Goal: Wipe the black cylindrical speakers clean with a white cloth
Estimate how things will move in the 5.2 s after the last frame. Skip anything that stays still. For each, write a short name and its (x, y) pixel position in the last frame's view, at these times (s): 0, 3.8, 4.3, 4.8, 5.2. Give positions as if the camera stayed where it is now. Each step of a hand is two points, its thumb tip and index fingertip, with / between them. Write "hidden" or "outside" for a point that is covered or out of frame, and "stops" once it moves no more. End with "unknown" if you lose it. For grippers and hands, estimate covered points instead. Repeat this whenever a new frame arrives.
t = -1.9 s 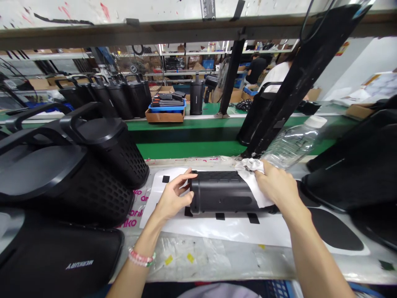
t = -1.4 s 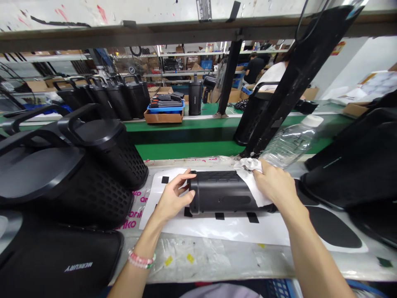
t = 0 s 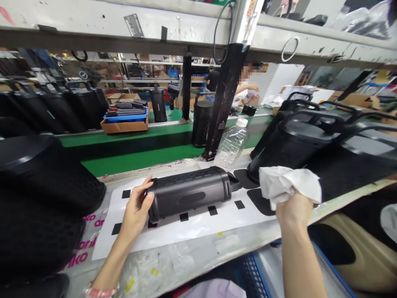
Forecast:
black cylindrical speaker: (189, 193) (193, 215) (195, 221) (187, 223) (155, 224)
white cloth: (288, 184) (191, 210) (213, 186) (244, 152) (198, 185)
left hand: (152, 193)/(152, 185) (157, 246)/(142, 200) (161, 254)/(143, 206) (189, 233)/(169, 165) (163, 188)/(137, 155)
right hand: (300, 177)/(292, 162) (191, 223)/(179, 199) unknown

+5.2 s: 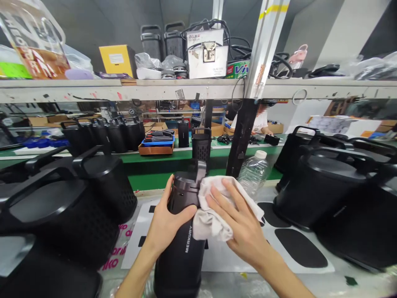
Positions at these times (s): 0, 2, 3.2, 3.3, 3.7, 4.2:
black cylindrical speaker: (183, 236) (174, 241) (191, 252) (190, 252) (196, 246) (200, 238)
white cloth: (220, 207) (288, 178) (183, 209) (191, 207) (188, 205) (246, 236)
clear plastic bottle with white cap: (252, 176) (248, 183) (251, 175) stops
left hand: (192, 204)/(172, 175) (152, 223)/(164, 217) (196, 212)/(176, 182) (196, 212)/(175, 182) (201, 216)/(184, 182) (202, 211)/(175, 184)
right hand: (224, 217)/(205, 197) (283, 167)/(281, 165) (200, 216)/(184, 209) (202, 214)/(186, 207) (205, 213)/(187, 208) (253, 214)/(245, 216)

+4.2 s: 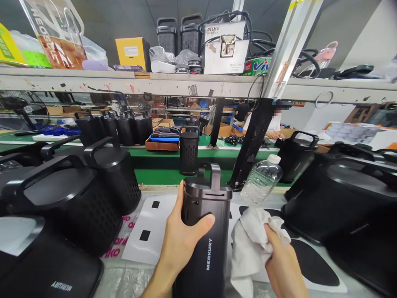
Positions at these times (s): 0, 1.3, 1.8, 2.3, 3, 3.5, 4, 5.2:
black cylindrical speaker: (205, 240) (204, 228) (200, 224) (210, 270) (228, 274) (225, 265) hidden (187, 159)
white cloth: (253, 244) (226, 227) (257, 220) (282, 215) (264, 209) hidden hidden (193, 176)
left hand: (209, 213)/(182, 182) (209, 227)/(201, 200) (211, 227)/(199, 200) (206, 292)/(195, 222) (196, 286)/(193, 239) (142, 240)/(168, 229) unknown
right hand: (262, 222)/(252, 223) (218, 228)/(207, 197) unknown

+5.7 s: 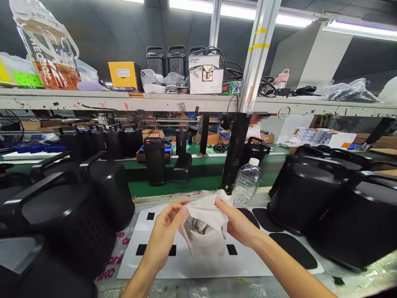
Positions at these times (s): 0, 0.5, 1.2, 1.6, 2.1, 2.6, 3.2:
white cloth: (205, 228) (194, 250) (193, 256) (213, 255) (212, 237) (196, 251) (212, 252)
left hand: (186, 208)/(185, 214) (180, 205)/(186, 202) (177, 215)/(180, 209) (193, 238)/(190, 217) (180, 205)/(177, 212) (187, 204)/(182, 210) (210, 216)/(204, 225)
right hand: (213, 197)/(199, 204) (212, 274)/(198, 260) (222, 227)/(213, 226) (241, 227)/(248, 214) (236, 215)/(225, 224) (214, 250)/(207, 246) (229, 238)/(202, 229)

